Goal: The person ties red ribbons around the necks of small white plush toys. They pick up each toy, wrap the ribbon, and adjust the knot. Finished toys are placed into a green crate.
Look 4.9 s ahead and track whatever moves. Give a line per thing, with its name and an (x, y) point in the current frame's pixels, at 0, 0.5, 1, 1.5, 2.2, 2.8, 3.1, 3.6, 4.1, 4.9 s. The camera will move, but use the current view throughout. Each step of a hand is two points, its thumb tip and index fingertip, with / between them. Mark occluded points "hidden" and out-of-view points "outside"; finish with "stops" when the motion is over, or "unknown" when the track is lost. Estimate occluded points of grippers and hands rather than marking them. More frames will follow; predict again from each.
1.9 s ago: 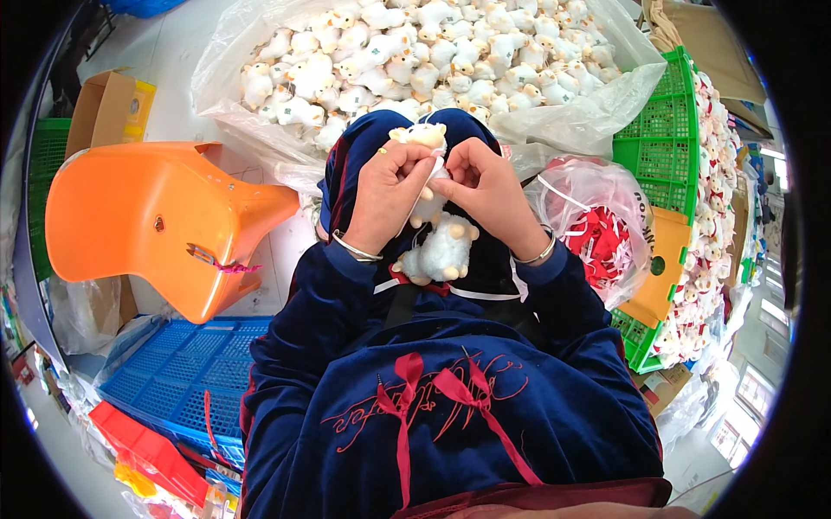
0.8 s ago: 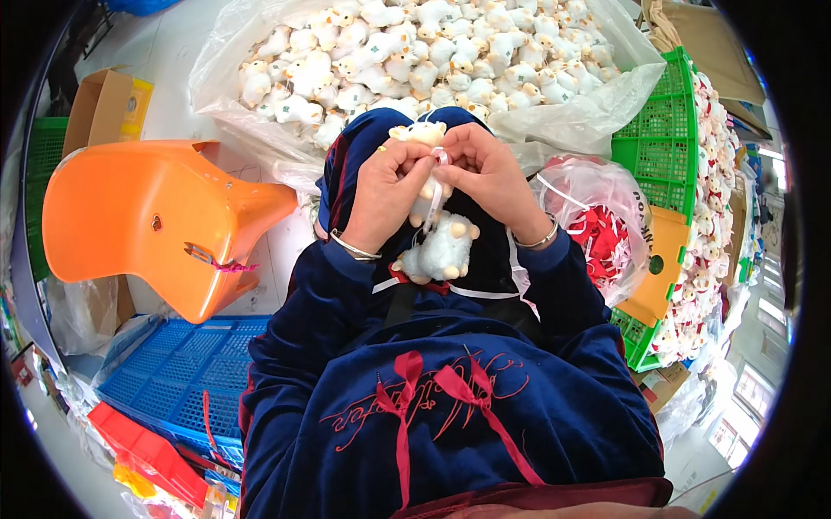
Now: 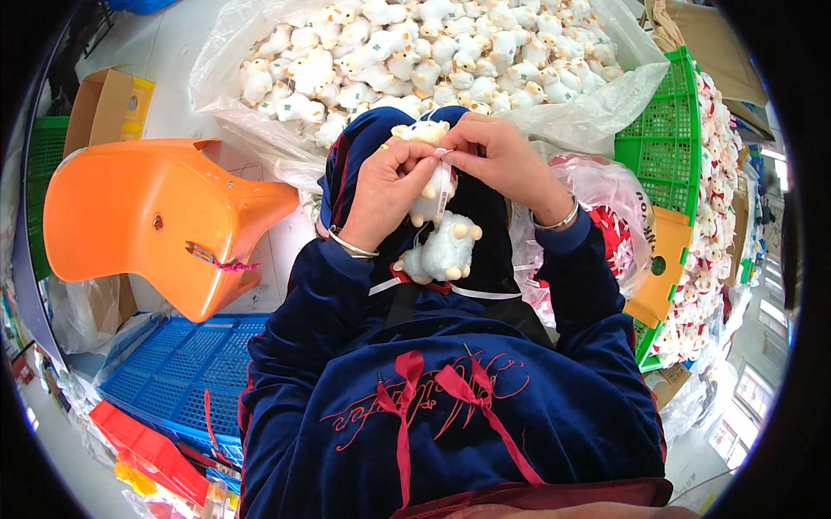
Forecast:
left hand: (433, 161)/(435, 156) (438, 170)/(438, 165) (436, 160)/(435, 157) (429, 154)/(428, 155) (427, 155)/(428, 159) (425, 156)/(430, 161) (420, 156)/(425, 161) (420, 160)/(427, 154) (417, 159)/(420, 153) (417, 156)/(413, 160)
right hand: (447, 155)/(449, 151) (439, 142)/(444, 143) (434, 143)/(438, 141) (442, 161)/(443, 157) (442, 159)/(439, 151) (437, 167)/(437, 158) stops

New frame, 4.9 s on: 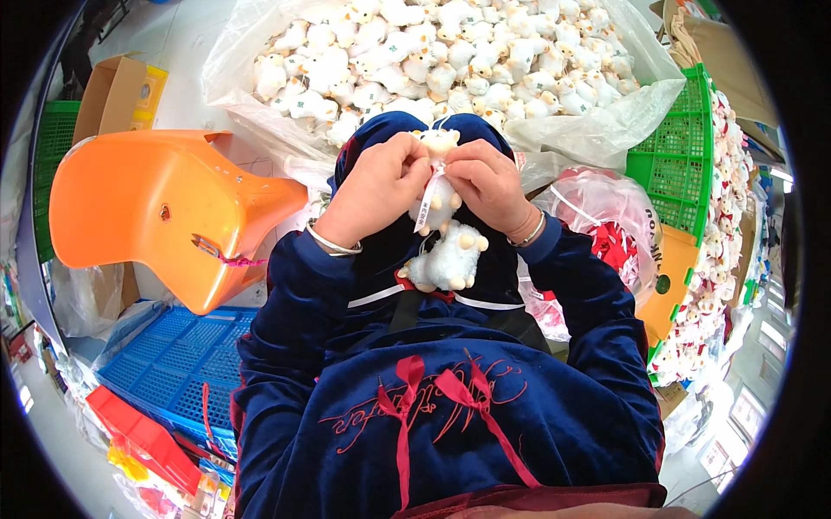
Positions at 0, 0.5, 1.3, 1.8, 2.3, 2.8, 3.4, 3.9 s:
white plush sheep toy: (436, 186) (436, 186) (429, 181) (426, 182) (426, 179) (427, 178) (434, 167) (437, 169)
red ribbon with white ties: (438, 167) (437, 168) (444, 168) (449, 170) (436, 172) (440, 174) (448, 182) (448, 183)
left hand: (429, 164)/(424, 167) (432, 168)/(425, 168) (421, 148)/(407, 170) (427, 168)/(417, 165) (412, 166)/(419, 170) (430, 179)/(424, 180) (438, 182)/(440, 188) (442, 179)/(441, 190)
right hand: (446, 178)/(451, 170) (447, 177)/(448, 168) (494, 151)/(487, 132) (465, 201)/(461, 194) (464, 175)/(458, 167) (452, 180)/(460, 175) (461, 177)/(456, 181) (460, 174)/(463, 180)

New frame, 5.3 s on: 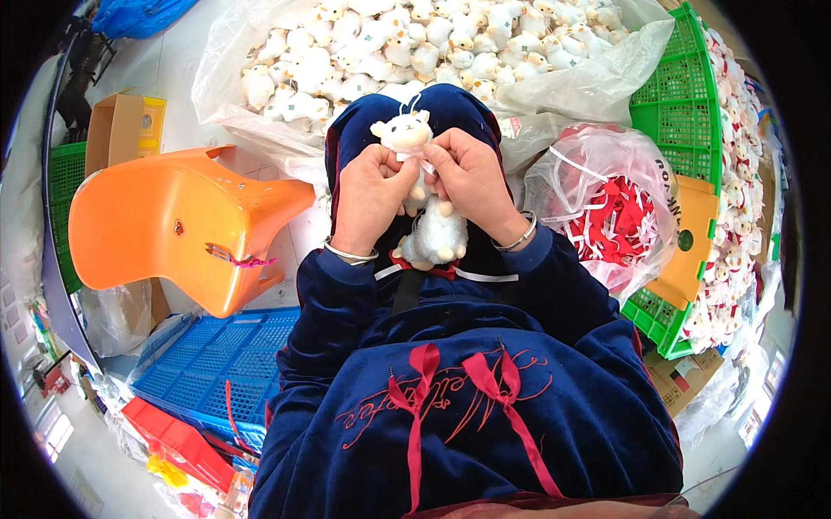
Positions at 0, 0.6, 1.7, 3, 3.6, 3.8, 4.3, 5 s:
white plush sheep toy: (435, 237) (435, 237) (435, 237) (395, 193) (419, 257) (411, 257) stops
red ribbon with white ties: hidden (440, 268) (440, 268) (414, 252) (477, 223) (460, 221) (444, 179) (380, 155)
left hand: (416, 159)/(404, 171) (418, 191)/(392, 164) (377, 170)/(376, 139) (391, 192)/(371, 156) (451, 225)/(468, 204) (439, 216)/(442, 215) (380, 155)/(374, 150) (343, 165)/(354, 151)
right hand: (426, 150)/(425, 161) (471, 122)/(453, 143) (733, 160)/(713, 132) (444, 274)/(448, 262) (487, 216)/(477, 217) (487, 198)/(480, 202) (472, 184)/(467, 189) (439, 227)/(423, 202)

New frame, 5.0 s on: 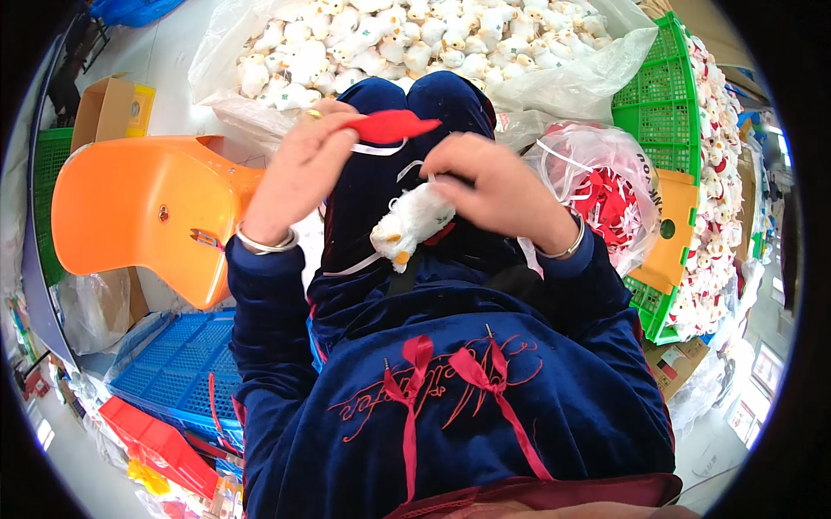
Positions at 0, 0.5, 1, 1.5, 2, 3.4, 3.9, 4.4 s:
white plush sheep toy: (413, 223) (398, 225) (427, 237) (403, 226) (391, 222) (416, 125) (430, 123) (413, 116)
red ribbon with white ties: (390, 126) (357, 130) (428, 161) (440, 189) (424, 200) (446, 126) (465, 121) (444, 125)
left hand: (351, 136)/(360, 125) (319, 155)/(328, 148) (397, 216)/(405, 199) (412, 244)/(413, 211) (388, 232)/(398, 201) (400, 144)/(389, 147) (428, 142)/(410, 141) (416, 140)/(399, 136)
right hand: (441, 201)/(426, 177) (414, 242)/(393, 211) (438, 263)/(411, 203) (466, 186)/(457, 134) (432, 197)/(418, 190) (428, 147)/(449, 129) (461, 145)/(471, 123) (436, 139)/(440, 125)

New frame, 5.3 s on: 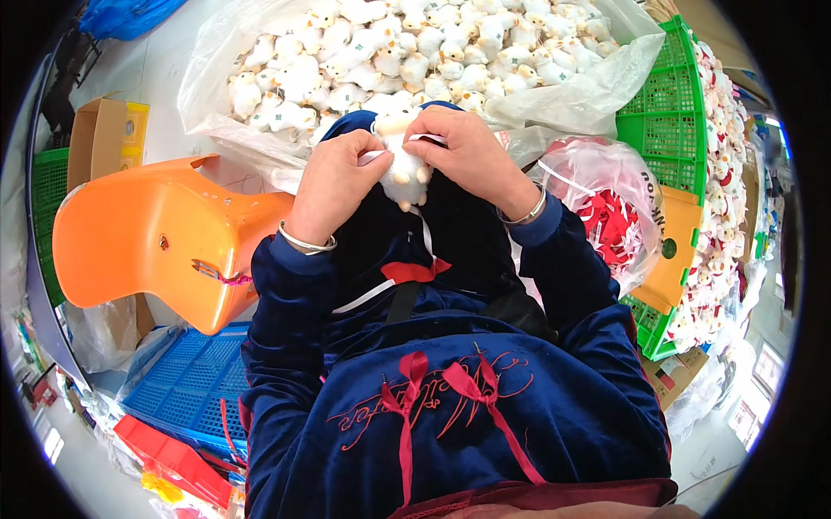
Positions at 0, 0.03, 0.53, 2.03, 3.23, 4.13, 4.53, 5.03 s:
left hand: (388, 157)/(377, 157) (389, 156)/(378, 155) (400, 134)/(408, 143) (410, 148)/(409, 144) (395, 138)/(396, 130) (404, 150)/(404, 145) (404, 151)/(402, 144) (398, 154)/(396, 149)
right hand: (410, 146)/(412, 141) (410, 146)/(412, 141) (413, 145)/(409, 138) (408, 117)/(410, 121) (424, 167)/(428, 171) (422, 132)/(419, 134) (432, 85)/(418, 97) (425, 136)/(428, 137)

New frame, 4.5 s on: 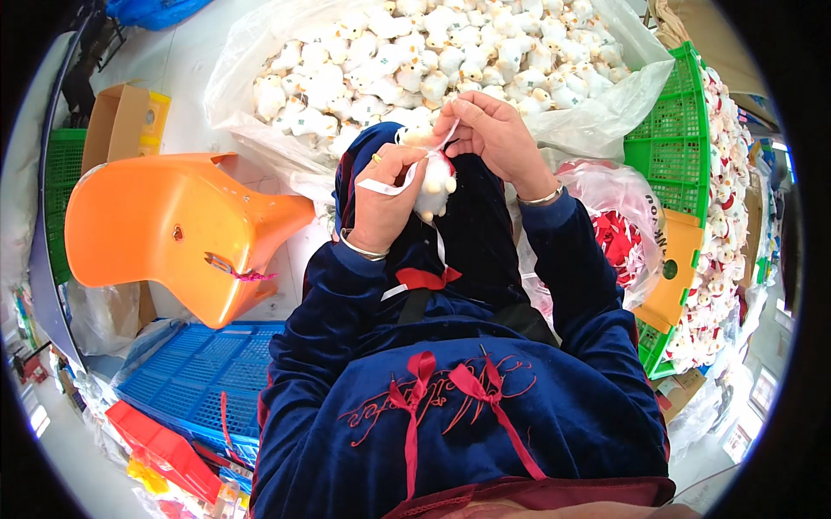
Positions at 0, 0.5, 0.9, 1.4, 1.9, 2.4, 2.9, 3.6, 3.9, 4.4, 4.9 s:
white plush sheep toy: (432, 174) (430, 171) (427, 170) (428, 171) (435, 171) (440, 177) (448, 178) stops
red ribbon with white ties: (438, 154) (433, 154) (429, 161) (426, 161) (428, 166) (441, 164) (457, 160) (459, 158) (460, 156) (460, 162) (465, 161)
left hand: (426, 163)/(425, 156) (420, 165)/(418, 160) (412, 177)/(410, 172) (405, 169)/(406, 167) (382, 166)/(396, 189) (429, 167)/(441, 166) (450, 170)/(452, 170) (454, 164)/(451, 157) (456, 168)/(456, 157) (453, 175)/(451, 166) (448, 172)/(446, 166)
right hand: (456, 103)/(442, 113) (446, 150)/(448, 151) (442, 153)/(458, 158) (433, 158)/(480, 161) (445, 165)/(492, 166) (449, 163)/(470, 155) (461, 160)/(463, 153) (463, 149)/(467, 157) (465, 144)/(468, 152) (475, 154)/(483, 163) (515, 131)/(501, 170)

